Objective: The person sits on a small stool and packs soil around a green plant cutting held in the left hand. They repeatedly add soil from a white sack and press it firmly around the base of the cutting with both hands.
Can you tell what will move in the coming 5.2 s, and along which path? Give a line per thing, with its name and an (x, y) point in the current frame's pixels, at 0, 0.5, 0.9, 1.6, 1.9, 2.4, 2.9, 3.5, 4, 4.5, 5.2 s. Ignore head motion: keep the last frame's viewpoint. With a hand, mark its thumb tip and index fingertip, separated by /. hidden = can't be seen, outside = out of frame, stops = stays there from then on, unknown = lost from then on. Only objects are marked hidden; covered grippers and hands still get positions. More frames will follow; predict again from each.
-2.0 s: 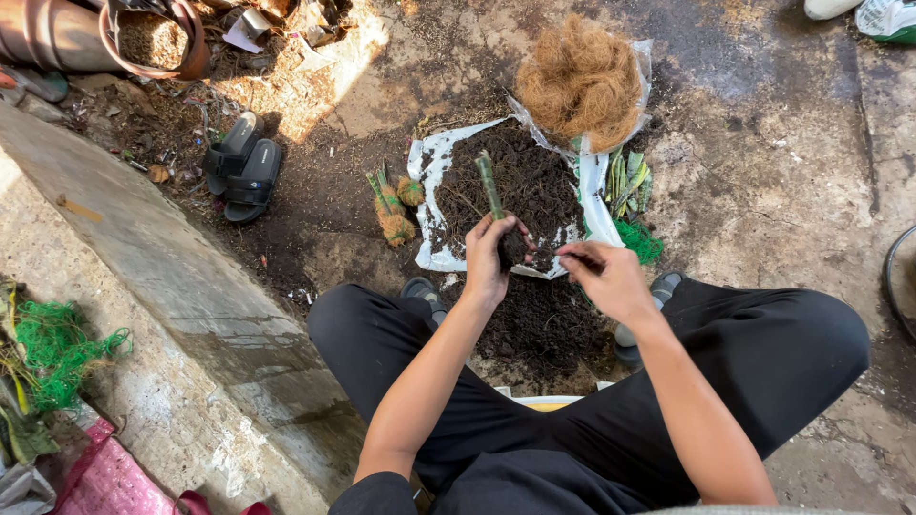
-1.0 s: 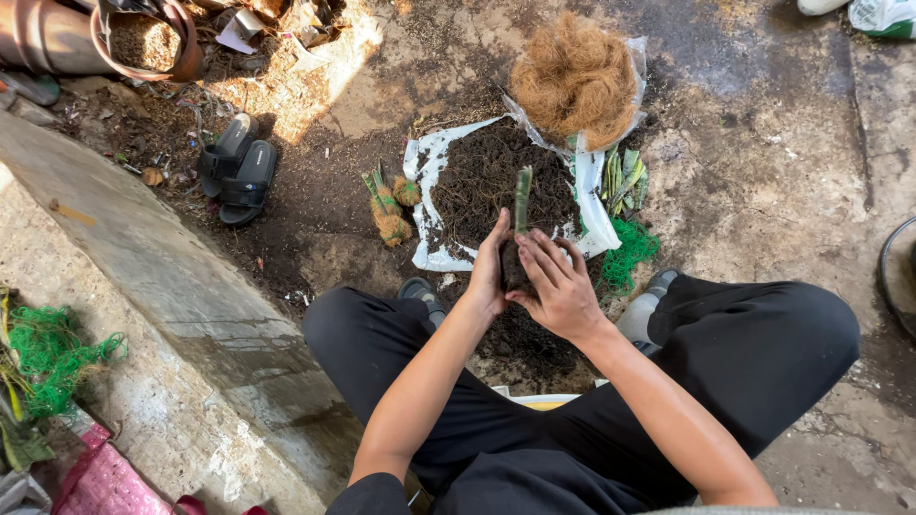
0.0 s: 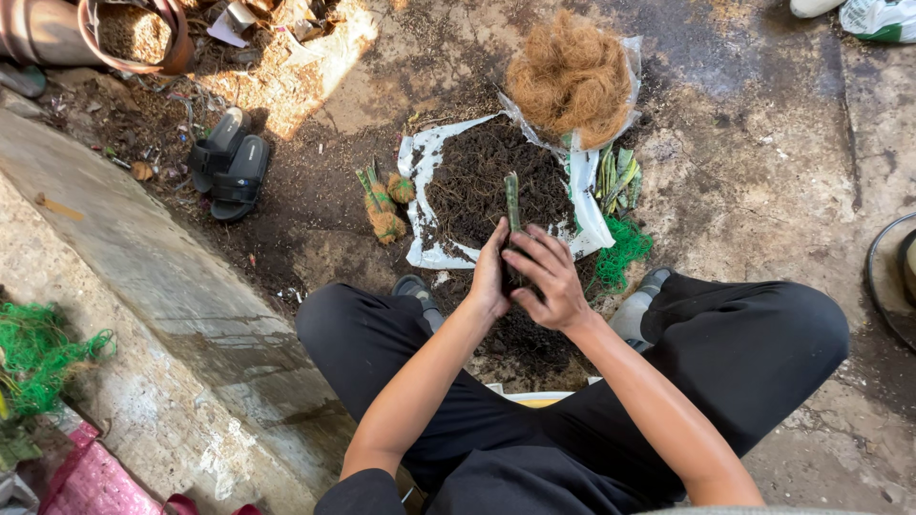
green plant cutting with soil ball: (515, 232) (581, 242) (559, 226) (532, 227) (581, 247) (519, 224) (524, 223) (570, 246) (529, 229) (504, 237) (567, 262)
left hand: (501, 223)/(520, 241) (590, 287)/(564, 231) (567, 257)/(543, 218) (540, 237)/(547, 241) (579, 274)/(563, 228) (522, 220)/(532, 234) (527, 228)/(534, 234) (579, 273)/(560, 222) (529, 221)/(551, 224) (526, 226)/(520, 255) (584, 282)/(550, 228)
right hand: (515, 282)/(511, 249) (578, 238)/(557, 232) (583, 228)/(550, 226) (586, 228)/(562, 210) (579, 242)/(563, 239) (561, 245)/(539, 228) (593, 228)/(567, 217) (575, 253)/(554, 244) (564, 249)/(539, 235) (574, 236)/(560, 214) (583, 243)/(563, 243)

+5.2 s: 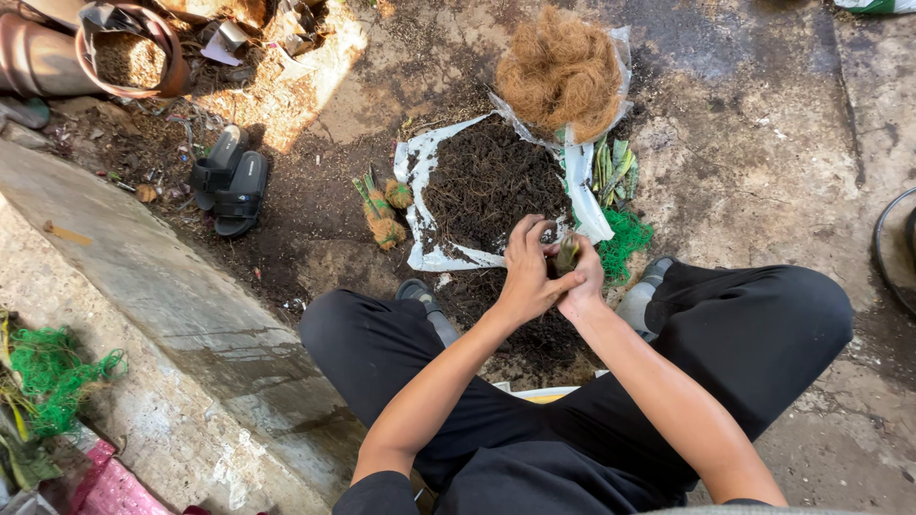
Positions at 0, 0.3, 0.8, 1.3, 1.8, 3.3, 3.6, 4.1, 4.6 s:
green plant cutting with soil ball: (565, 256) (508, 224) (510, 228) (545, 255) (544, 233) (499, 227) (500, 235) (496, 236) (539, 235)
left hand: (582, 275)/(545, 223) (507, 225)/(522, 223) (521, 237)/(529, 224) (558, 248)/(558, 221) (546, 239)/(552, 215) (511, 210)/(520, 223) (508, 215)/(516, 234) (506, 220)/(513, 233) (556, 239)/(542, 224)
right hand: (581, 236)/(561, 238) (561, 244)/(546, 217) (586, 222)/(564, 205) (571, 234)/(546, 222) (584, 232)/(552, 225) (555, 245)/(547, 221) (513, 283)/(505, 257) (505, 280)/(511, 248) (568, 243)/(541, 233)

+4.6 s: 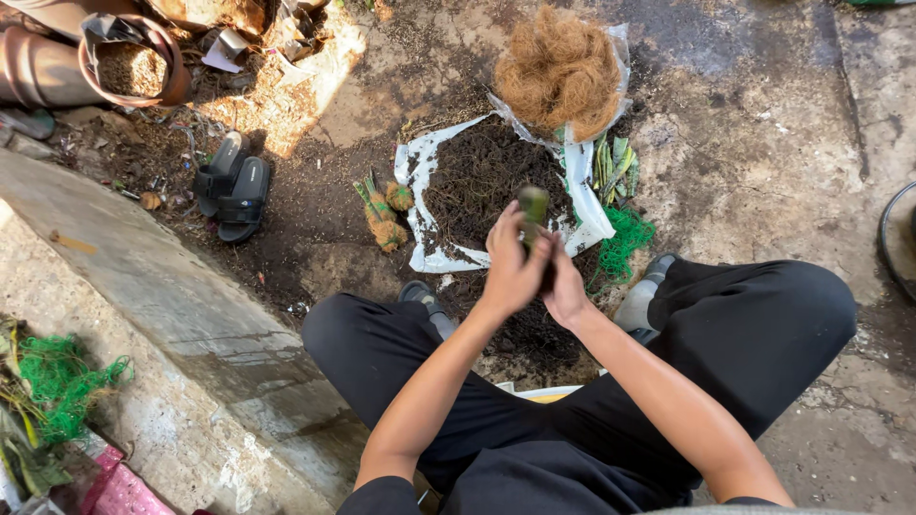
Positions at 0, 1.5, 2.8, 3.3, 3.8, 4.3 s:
green plant cutting with soil ball: (534, 232) (489, 206) (508, 256) (521, 276) (512, 259) (514, 262)
left hand: (550, 235)/(536, 221) (502, 217)/(508, 218) (505, 239)/(514, 247) (505, 261)/(530, 259) (508, 268)/(523, 263) (503, 250)/(523, 247)
right hand: (562, 239)/(536, 230) (538, 288)/(542, 283) (551, 235)/(547, 247) (550, 236)/(527, 245) (508, 278)/(497, 265) (519, 271)/(506, 245)

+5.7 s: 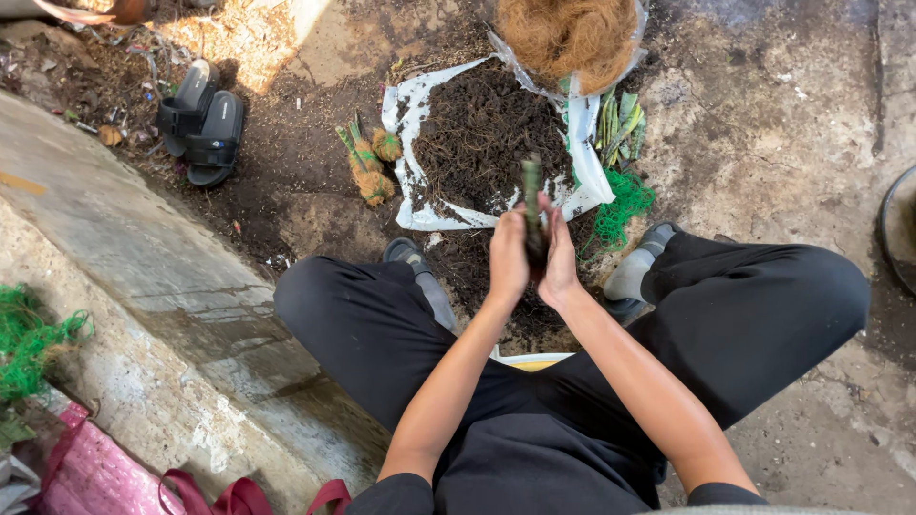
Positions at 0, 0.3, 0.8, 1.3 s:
green plant cutting with soil ball: (534, 222) (556, 216) (511, 202) (506, 204)
left hand: (514, 215)/(531, 212) (547, 230)/(537, 204) (513, 213)/(519, 209) (533, 219)/(529, 198)
right hand: (560, 210)/(536, 196) (561, 218)/(542, 217) (531, 232)/(541, 203) (576, 195)/(581, 171)

